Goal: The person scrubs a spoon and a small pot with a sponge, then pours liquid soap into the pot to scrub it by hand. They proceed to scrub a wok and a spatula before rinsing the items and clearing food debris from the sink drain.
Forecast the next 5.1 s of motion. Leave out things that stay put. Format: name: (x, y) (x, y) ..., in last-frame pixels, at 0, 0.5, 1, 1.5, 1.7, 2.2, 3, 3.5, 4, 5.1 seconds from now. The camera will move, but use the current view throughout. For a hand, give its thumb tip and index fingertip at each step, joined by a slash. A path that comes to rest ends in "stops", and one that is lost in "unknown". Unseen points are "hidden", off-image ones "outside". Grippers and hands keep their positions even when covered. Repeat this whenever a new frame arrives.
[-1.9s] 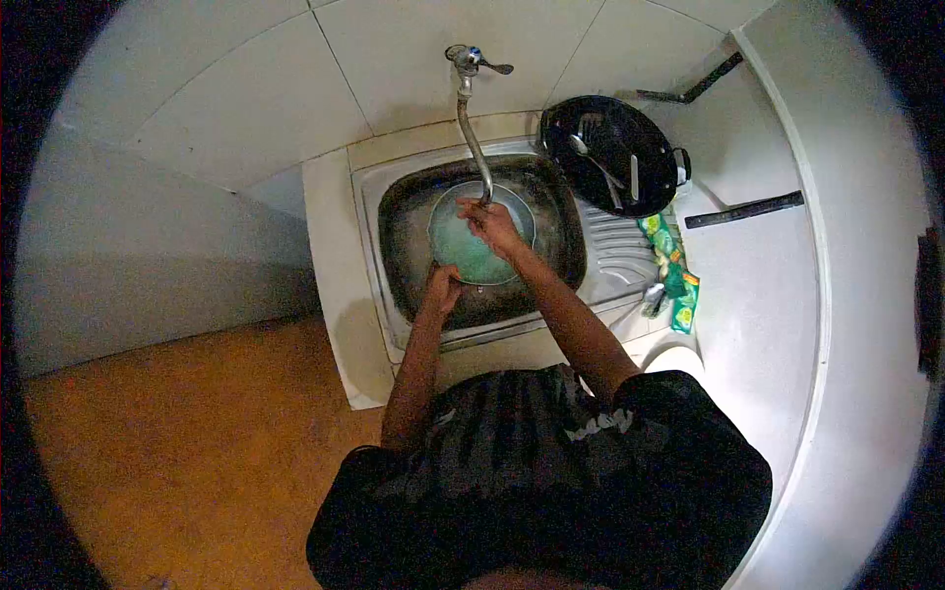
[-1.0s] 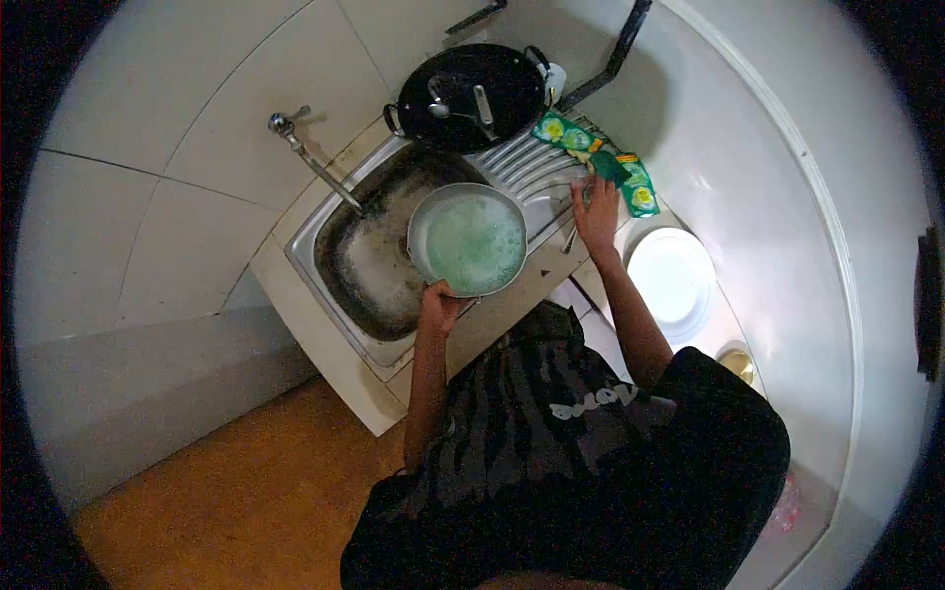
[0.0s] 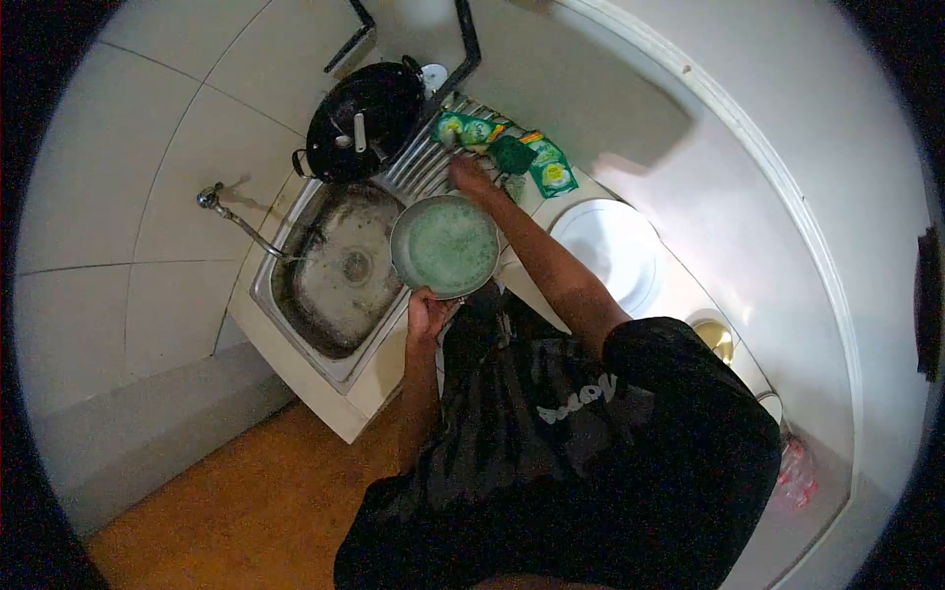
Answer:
small metal pot: (444, 246) (471, 241) (481, 237) (480, 229) (480, 230) (480, 231) (484, 226) (468, 221) (456, 208) (450, 176)
large white plate: (608, 257) (608, 257) (608, 257) (609, 265) (606, 263) (619, 278) (617, 313) stops
yellow and green sponge: (511, 153) (511, 153) (511, 153) (511, 153) (511, 153) (511, 153) (511, 153) (508, 139) (505, 122) (490, 110)
metal spoon: (452, 159) (413, 181) stops
left hand: (432, 286)/(443, 266) (449, 277)/(458, 261) (455, 257)/(457, 248) (453, 252)/(452, 245) (454, 250)/(450, 244) (453, 250)/(454, 242) (446, 241)/(444, 232) (438, 248)/(433, 241) (426, 238)/(417, 231) (368, 274)/(374, 262)
right hand: (445, 162)/(443, 154) (515, 231)/(520, 208) (531, 241)/(541, 218) (564, 294)/(583, 272) (551, 293)/(568, 266) (584, 324)/(599, 307) (572, 202)/(571, 187) (504, 155)/(488, 129) (508, 130)/(505, 115) (474, 122)/(473, 93)

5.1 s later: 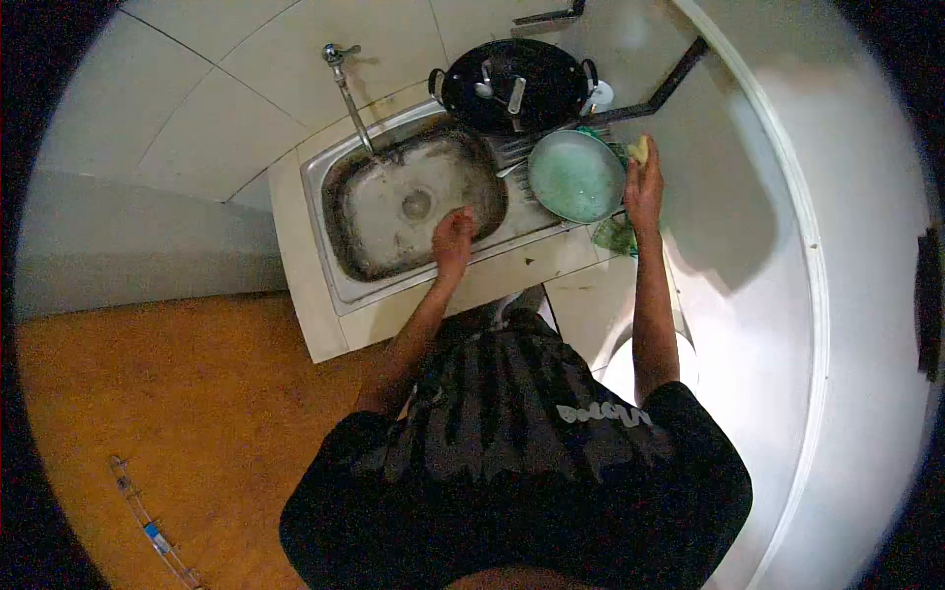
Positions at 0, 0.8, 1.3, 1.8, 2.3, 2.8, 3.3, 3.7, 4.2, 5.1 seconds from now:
yellow and green sponge: (638, 150) (563, 173) (574, 179) stops
faucet lever handle: (350, 52) (350, 52) (356, 51) (316, 61) (310, 66) stops
left hand: (466, 211)/(471, 205) (395, 193)/(396, 188) (375, 217)/(384, 213) (411, 213)/(409, 204) (410, 217)/(409, 211) (416, 229)/(416, 221) (420, 232)/(419, 228) (419, 224)/(415, 220) (427, 223)/(426, 217) (421, 219)/(420, 210)
right hand: (640, 154)/(652, 134) (532, 167)/(532, 140) (327, 65)/(335, 44) (280, 93)/(292, 54) (438, 213)/(439, 206) (439, 220)/(435, 210) stops

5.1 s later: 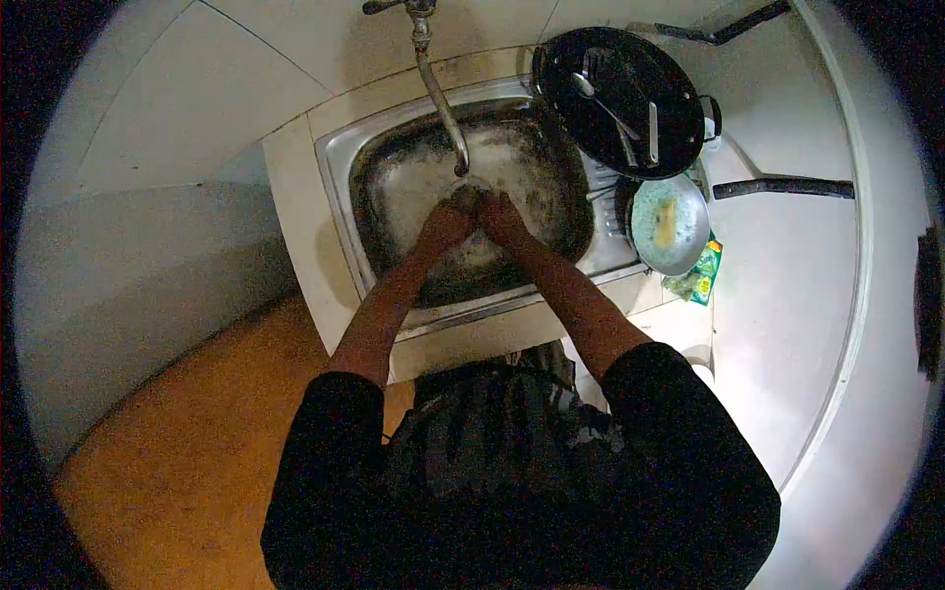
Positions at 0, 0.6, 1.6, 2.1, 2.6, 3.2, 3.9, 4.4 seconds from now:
left hand: (470, 217)/(468, 204) (467, 220)/(463, 207) (474, 204)/(472, 186) (479, 209)/(478, 192) (471, 188)/(468, 189) (467, 214)/(469, 204) (480, 224)/(479, 209) (483, 229)/(484, 207)
right hand: (484, 213)/(479, 199) (486, 210)/(484, 197) (468, 206)/(476, 189) (477, 208)/(481, 190) (480, 189)/(478, 182) (480, 211)/(470, 198) (481, 223)/(483, 222) (479, 207)/(477, 198)

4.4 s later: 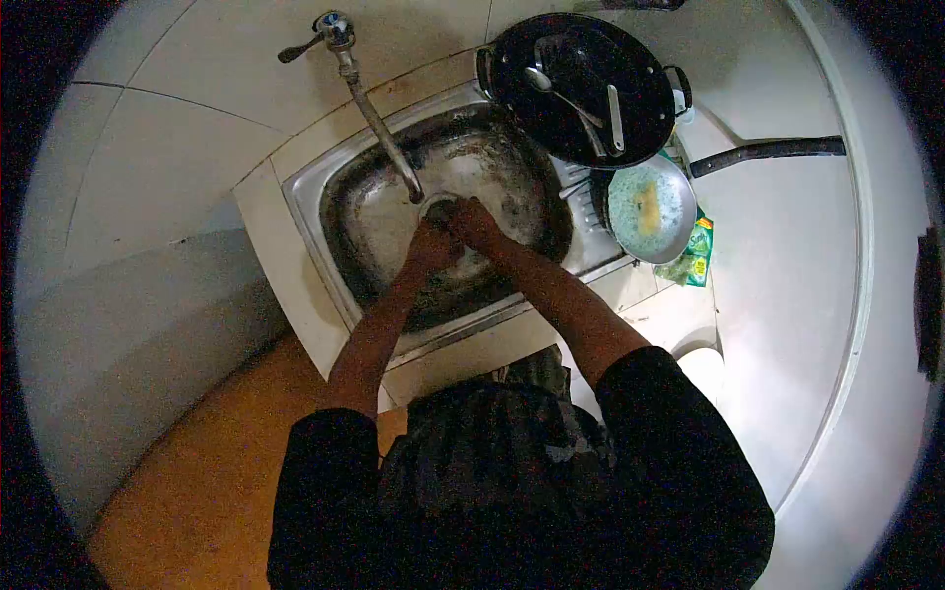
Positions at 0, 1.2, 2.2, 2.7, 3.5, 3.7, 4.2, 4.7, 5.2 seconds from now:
left hand: (464, 242)/(461, 220) (456, 239)/(452, 222) (447, 244)/(441, 226) (448, 236)/(440, 226) (453, 241)/(446, 223) (453, 242)/(446, 225) (455, 236)/(450, 223) (451, 245)/(444, 238) (438, 256)/(427, 252)
right hand: (455, 221)/(452, 212) (464, 228)/(456, 220) (458, 226)/(457, 208) (458, 223)/(457, 205) (462, 223)/(457, 215) (467, 223)/(462, 217) (457, 223)/(456, 216) (460, 226)/(457, 217) (500, 232)/(488, 208)

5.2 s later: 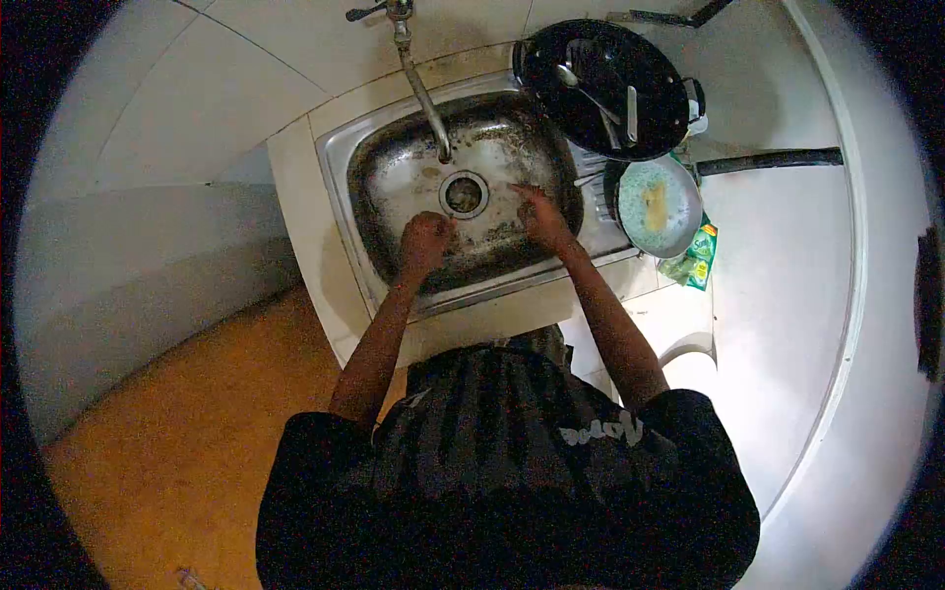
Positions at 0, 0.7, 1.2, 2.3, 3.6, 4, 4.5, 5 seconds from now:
left hand: (455, 223)/(445, 219) (451, 268)/(450, 255) (522, 279)/(527, 267) (653, 521)/(653, 518) (647, 455)/(643, 448) (544, 320)/(544, 316) (420, 255)/(418, 253) (424, 254)/(411, 253)
right hand: (515, 209)/(507, 185) (559, 267)/(546, 240) (641, 325)/(633, 295) (606, 539)/(614, 529) (656, 505)/(662, 491) (648, 405)/(647, 383) (599, 268)/(588, 249) (531, 182)/(518, 173)

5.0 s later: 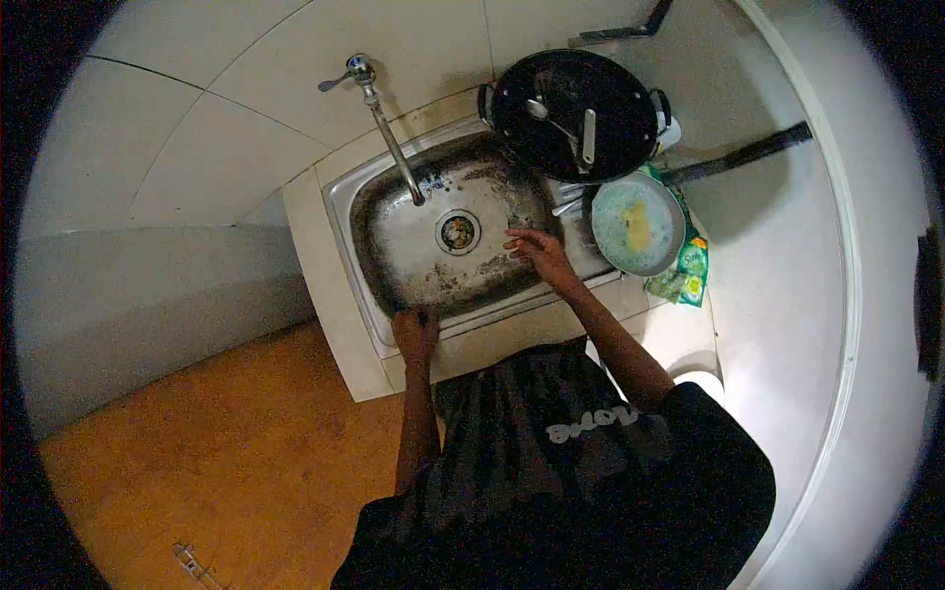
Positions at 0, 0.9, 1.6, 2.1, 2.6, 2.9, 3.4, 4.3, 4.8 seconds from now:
metal spoon: (569, 205) (569, 205) (569, 205) (569, 205) (569, 205) (569, 205) (563, 199) (476, 234) (465, 227)
left hand: (431, 307)/(419, 305) (463, 254)/(459, 243) (479, 256)/(459, 252) (476, 241)/(467, 237) (478, 243)/(467, 231) (479, 247)/(465, 241) (471, 257)/(466, 250) (476, 266)/(462, 248) (466, 271)/(466, 273)
right hand: (517, 238)/(507, 229) (485, 246)/(471, 233) (481, 253)/(473, 232) (491, 253)/(471, 225) (487, 248)/(470, 227) (498, 229)/(493, 209) (562, 216)/(551, 206) (472, 204)/(471, 198) (469, 229)/(466, 234)

